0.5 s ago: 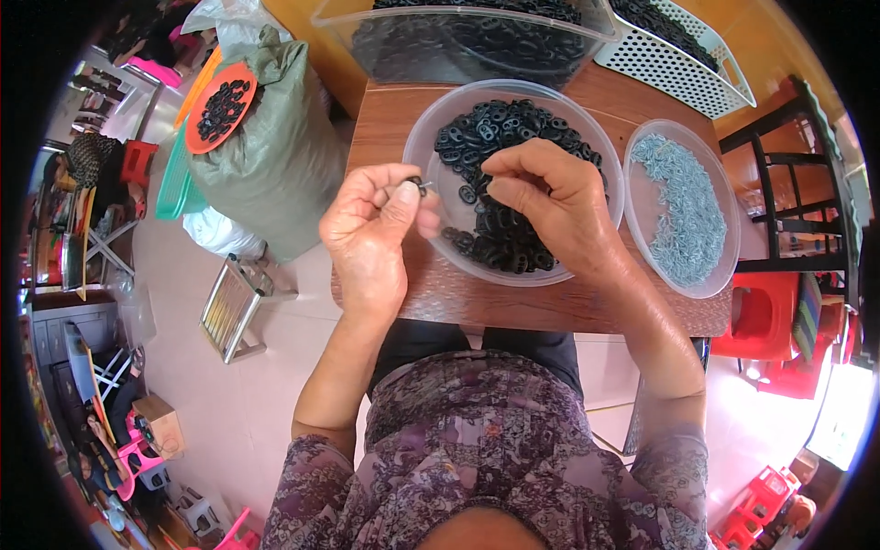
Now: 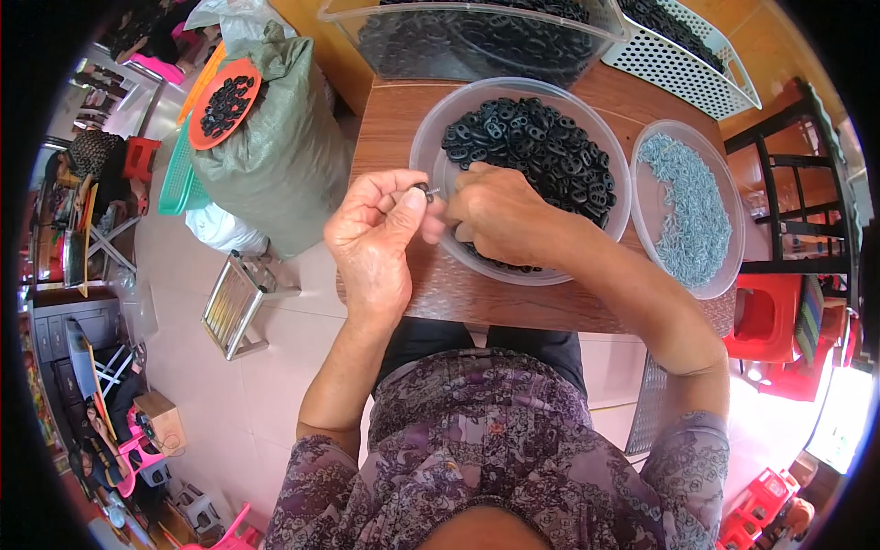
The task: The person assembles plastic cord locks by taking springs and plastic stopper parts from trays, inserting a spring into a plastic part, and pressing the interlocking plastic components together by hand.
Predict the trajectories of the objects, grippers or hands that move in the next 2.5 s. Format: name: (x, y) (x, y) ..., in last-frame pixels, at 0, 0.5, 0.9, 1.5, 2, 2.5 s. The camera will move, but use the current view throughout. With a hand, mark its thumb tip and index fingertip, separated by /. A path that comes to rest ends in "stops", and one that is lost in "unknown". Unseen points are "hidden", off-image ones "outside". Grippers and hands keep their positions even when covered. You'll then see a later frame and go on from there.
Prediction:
black plastic cord lock part with spring: (421, 190) (424, 190) (434, 189) (465, 194) (479, 200) (470, 193)
black plastic cord lock part: (476, 195) (476, 197) (476, 198) (506, 189) (505, 191) (499, 198)
left hand: (418, 191)/(419, 177) (419, 191)/(418, 177) (430, 188)/(431, 174) (461, 193)/(463, 178) (470, 201)/(473, 183) (461, 190)/(464, 179)
right hand: (471, 228)/(463, 223) (470, 239)/(468, 226) (495, 207)/(491, 196) (516, 188)/(515, 179) (518, 191)/(508, 180) (512, 210)/(503, 189)

